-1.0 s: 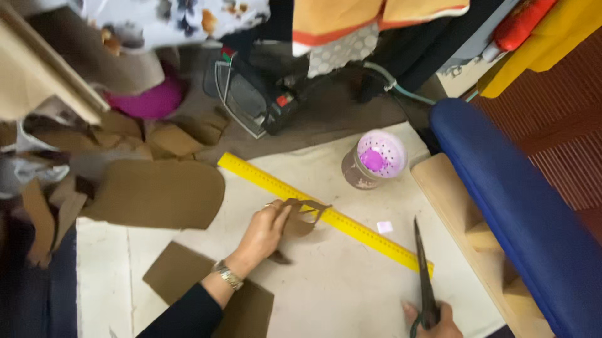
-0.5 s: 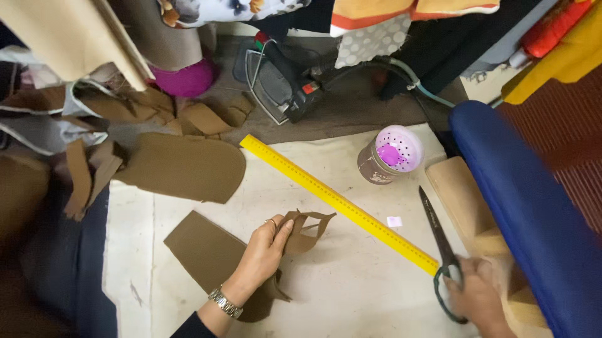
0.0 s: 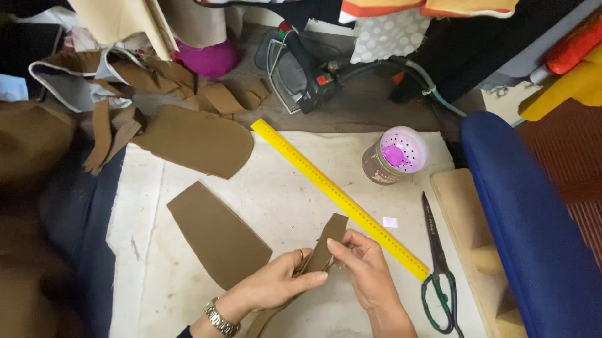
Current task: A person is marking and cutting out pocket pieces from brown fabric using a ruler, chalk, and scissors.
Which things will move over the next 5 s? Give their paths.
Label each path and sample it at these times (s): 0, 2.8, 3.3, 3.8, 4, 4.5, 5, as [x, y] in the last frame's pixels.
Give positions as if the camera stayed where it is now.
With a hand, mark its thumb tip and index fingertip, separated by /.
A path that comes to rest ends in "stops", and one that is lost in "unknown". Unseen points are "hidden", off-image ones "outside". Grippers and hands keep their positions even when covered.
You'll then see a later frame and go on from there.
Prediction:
thin curly brown fabric scrap: [325, 249] [324, 168] [324, 168] [324, 168] [324, 168] [329, 158] [345, 153]
wide rounded brown pocket piece: [195, 140] [161, 146] [131, 179] stops
long brown fabric strip: [219, 98] [219, 98] [231, 96] [218, 108] [244, 156] [252, 180] [268, 216]
left hand: [323, 272]/[319, 275] [141, 158]/[144, 152] [208, 119]/[227, 98] [213, 82]/[201, 101] [241, 136]/[238, 151] [259, 220]/[254, 207] [252, 242]/[253, 250]

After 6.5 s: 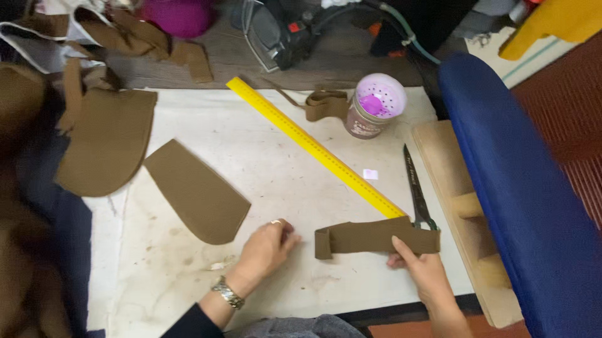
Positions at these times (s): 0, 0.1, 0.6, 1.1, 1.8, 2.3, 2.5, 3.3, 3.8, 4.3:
large scissors with dark green handles: [420, 208] [420, 208] [420, 208] [420, 208] [420, 208] [420, 208] [420, 208] [431, 216] [416, 319] [392, 298]
long brown fabric strip: [374, 237] [366, 236] [338, 233] [319, 232] [315, 233] [311, 232] [311, 233] [312, 233] [322, 230] [313, 238]
left hand: [300, 236]/[291, 235] [313, 237]/[297, 234] [281, 239]/[288, 223] [260, 236]/[261, 230] [257, 241]/[253, 231] [252, 246]/[250, 235] [252, 246]/[249, 235] [252, 245]/[247, 235] [280, 231]/[282, 223] [337, 227]/[346, 215]
right hand: [394, 240]/[394, 239] [392, 239]/[388, 249] [384, 236]/[383, 232] [373, 233]/[379, 232] [372, 228]/[379, 227] [373, 224]/[381, 221] [397, 208]/[398, 202] [434, 259]/[448, 228] outside/[408, 334] outside/[389, 312]

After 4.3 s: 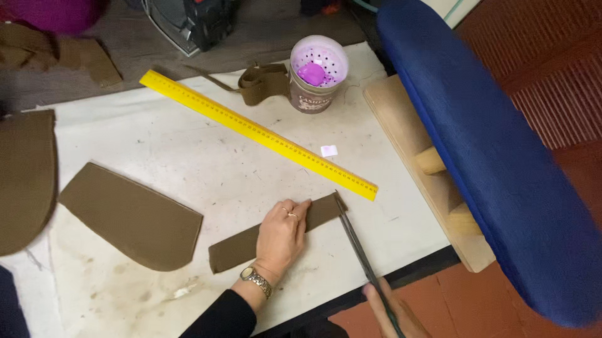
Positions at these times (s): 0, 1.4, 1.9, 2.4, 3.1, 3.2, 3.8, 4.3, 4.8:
large scissors with dark green handles: [369, 270] hidden hidden [426, 221] [410, 220] [410, 219] [407, 193] [379, 157] [379, 157]
long brown fabric strip: [273, 235] [283, 222] [276, 224] stops
tiny brown fabric offcut: hidden [370, 191] [370, 191] [370, 205] [356, 195] [353, 193] [237, 27] stops
left hand: [300, 212]/[307, 197] [351, 196]/[339, 185] [353, 179]/[349, 180] [370, 196]/[368, 200] [360, 197]/[364, 193] [345, 196]/[352, 196] [241, 67]/[211, 15] [211, 250]/[200, 246] [210, 259]/[202, 251]

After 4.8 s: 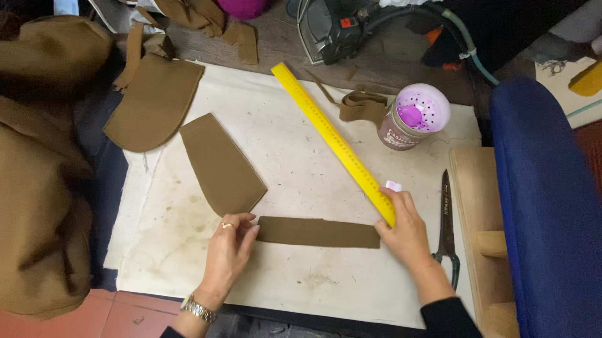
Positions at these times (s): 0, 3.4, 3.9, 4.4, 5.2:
yellow ruler: [340, 150] hidden hidden hidden [229, 97]
large brown garment: [45, 164] outside [7, 163] [33, 171] [18, 175]
left hand: [255, 229]/[252, 220] [55, 106]/[57, 91] [129, 149]/[144, 147] [96, 143]/[86, 126] [95, 231]/[111, 218]

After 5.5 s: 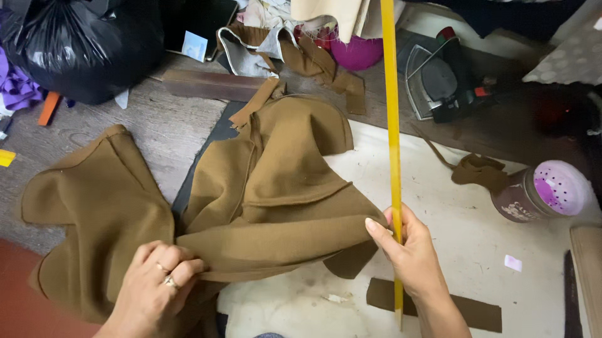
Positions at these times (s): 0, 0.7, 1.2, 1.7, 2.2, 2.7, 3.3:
yellow ruler: [394, 164] [399, 181] [405, 185] [407, 191] [368, 262] [394, 291] [398, 293]
large brown garment: [188, 221] [201, 213] [204, 219] [209, 222] [206, 218] [206, 224] [206, 224]
left hand: [192, 270]/[204, 264] [234, 247]/[237, 243] [254, 275]/[268, 283] [281, 262]/[281, 275] [277, 271]/[266, 285] [275, 273]/[283, 271] [274, 278]/[283, 274]
right hand: [369, 223]/[390, 232] [376, 213]/[392, 227] [384, 239]/[397, 248] [384, 231]/[402, 241] [441, 291]/[445, 279] [435, 293]/[453, 301] [432, 294]/[451, 303]

